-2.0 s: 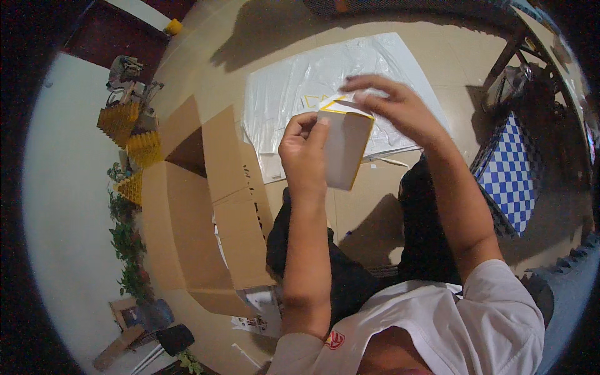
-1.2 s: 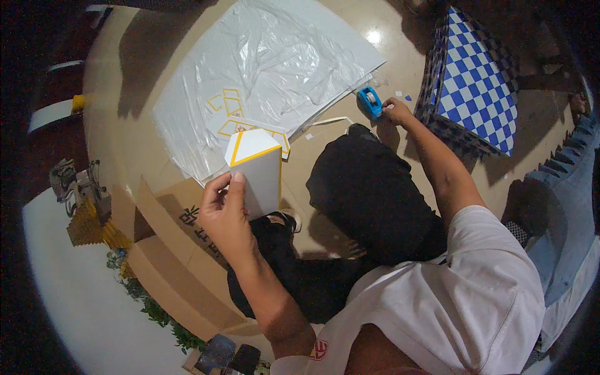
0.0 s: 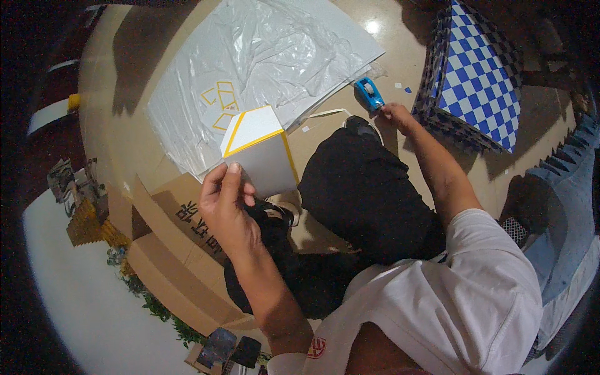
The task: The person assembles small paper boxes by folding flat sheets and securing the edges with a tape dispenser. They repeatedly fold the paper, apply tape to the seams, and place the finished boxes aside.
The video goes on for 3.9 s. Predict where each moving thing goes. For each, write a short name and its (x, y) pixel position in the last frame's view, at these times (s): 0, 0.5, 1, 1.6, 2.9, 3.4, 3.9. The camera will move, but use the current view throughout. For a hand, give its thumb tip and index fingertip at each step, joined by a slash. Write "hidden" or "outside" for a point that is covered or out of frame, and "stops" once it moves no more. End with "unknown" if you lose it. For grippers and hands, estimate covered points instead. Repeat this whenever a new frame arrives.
white folded paper box with yellow trim: (260, 150) (256, 146) (231, 156) (134, 201) (148, 221) (186, 199) (200, 211)
left hand: (232, 164)/(230, 163) (224, 163)/(224, 162) (206, 168)/(206, 162) (167, 218)/(164, 217) (171, 238)/(159, 234) (165, 226)/(181, 209) (176, 211)/(186, 200)
right hand: (382, 107)/(380, 110) (381, 118)/(382, 122) (332, 70)/(332, 67) (155, 217)/(154, 203) (139, 235)/(103, 174) (167, 181)/(150, 151) (191, 212)/(167, 178)

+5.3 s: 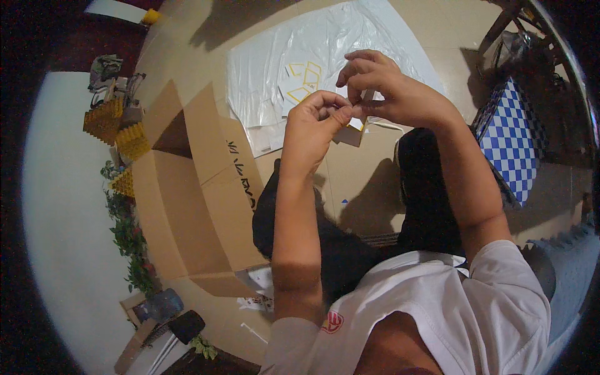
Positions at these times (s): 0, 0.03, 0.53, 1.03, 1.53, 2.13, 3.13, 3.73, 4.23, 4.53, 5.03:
white folded paper box with yellow trim: (352, 127) (353, 127) (319, 62) (311, 60) (299, 71) (328, 92) (363, 101) (359, 99) (329, 86) (310, 77) (283, 68)
left hand: (354, 110)/(348, 106) (355, 111)/(349, 107) (329, 86)/(310, 83) (338, 88)/(331, 83) (339, 92)/(341, 98) (335, 96)/(332, 102) (365, 109)/(362, 113) (362, 106)/(359, 112) (354, 94)/(354, 101) (349, 87)/(348, 94) (343, 88)/(339, 93)
right hand: (361, 109)/(364, 101) (362, 109)/(365, 101) (350, 67)/(356, 54) (346, 86)/(339, 65) (345, 90)/(334, 72) (432, 118)/(430, 114) (424, 138)/(426, 139) (426, 144)/(424, 146) (421, 151)/(423, 151) (398, 91)/(396, 71) (355, 82)/(349, 51)

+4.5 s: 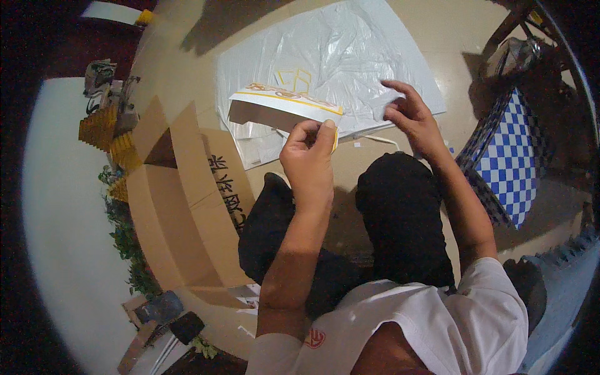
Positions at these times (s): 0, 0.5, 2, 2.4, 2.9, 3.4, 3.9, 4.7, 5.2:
white folded paper box with yellow trim: (285, 109) (249, 109) (308, 136) (307, 158) (308, 166) (322, 160) (325, 153) (331, 145) (320, 146)
left hand: (330, 120)/(329, 126) (317, 131)/(314, 136) (365, 195)/(363, 180) (268, 132)/(285, 123) (296, 124)/(312, 111) (300, 130)/(314, 117) (301, 122)/(300, 117) (307, 114)/(308, 108) (295, 114)/(299, 109)
right hand: (390, 114)/(388, 90) (330, 127)/(324, 85) (302, 123)/(295, 70) (297, 175)/(281, 115) (312, 126)/(285, 93) (318, 117)/(294, 97) (318, 113)/(297, 99) (325, 105)/(308, 90) (319, 111)/(304, 86)

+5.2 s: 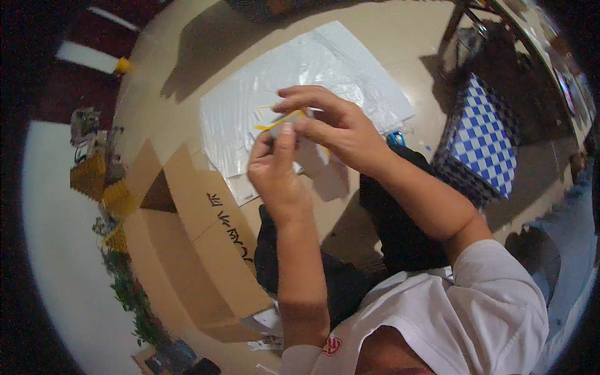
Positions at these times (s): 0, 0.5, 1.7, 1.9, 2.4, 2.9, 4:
white folded paper box with yellow trim: (309, 150) (313, 152) (328, 146) (322, 150) (289, 129) (264, 134) (263, 140)
left hand: (285, 127)/(287, 125) (285, 145)/(282, 140) (312, 136)/(309, 136) (303, 143)/(300, 143) (303, 134)/(299, 134) (284, 136)/(281, 139) (286, 136)/(285, 141)
right hand: (304, 121)/(289, 104) (412, 152)/(411, 146) (403, 160)/(402, 165) (396, 163)/(395, 167) (370, 116)/(367, 118) (306, 122)/(301, 123) (298, 129)/(298, 121)

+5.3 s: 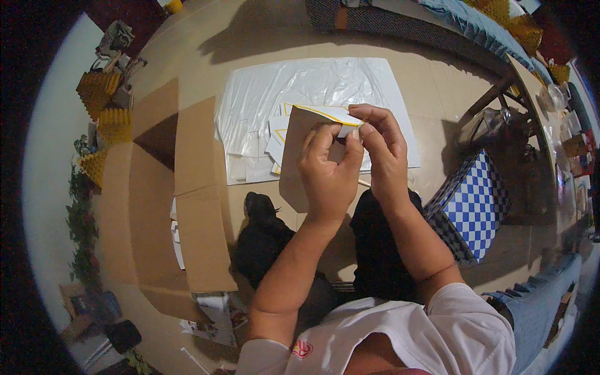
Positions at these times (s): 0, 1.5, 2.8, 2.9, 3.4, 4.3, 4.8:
white folded paper box with yellow trim: (321, 131) (337, 133) (338, 162) (337, 161) (338, 165) (347, 156) (338, 140)
left hand: (353, 133)/(343, 127) (358, 143)/(357, 136) (332, 159)/(328, 143) (333, 159)/(326, 138) (336, 160)/(326, 133) (350, 154)/(344, 147) (341, 152)/(335, 150)
right hand: (364, 125)/(359, 114) (366, 128)/(352, 113) (366, 137)/(362, 135) (361, 143)/(356, 135) (353, 156)/(349, 141) (366, 146)/(368, 144) (364, 148)/(370, 145)

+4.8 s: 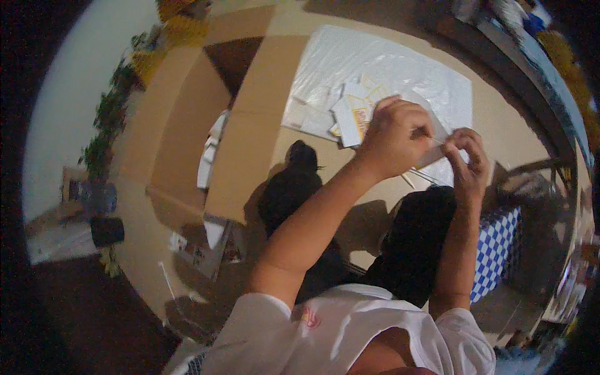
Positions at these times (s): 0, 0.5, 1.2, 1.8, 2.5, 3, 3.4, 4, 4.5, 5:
white folded paper box with yellow trim: (422, 129) (411, 106) (409, 113) (400, 143) (395, 143) (391, 123) (245, 59) (205, 143) stops
flat printed paper box sheet: hidden hidden (393, 148) (393, 148) (393, 148) (393, 148) (393, 148) (393, 148) (351, 103) (347, 99)
left hand: (428, 141)/(423, 136) (406, 97)/(406, 99) (402, 119)/(406, 110) (415, 132)/(417, 114) (417, 128)/(413, 105) (419, 125)/(417, 120) (250, 66)/(240, 60) (407, 177)/(409, 163) (415, 200)/(416, 180) (414, 199)/(414, 178)
right hand: (444, 148)/(450, 149) (428, 169)/(431, 162) (454, 148)/(464, 128) (448, 135)/(444, 128) (433, 145)/(434, 137) (438, 139)/(441, 136) (434, 119)/(434, 107) (363, 154)/(370, 145) (363, 157)/(372, 148) (365, 150)/(367, 150)

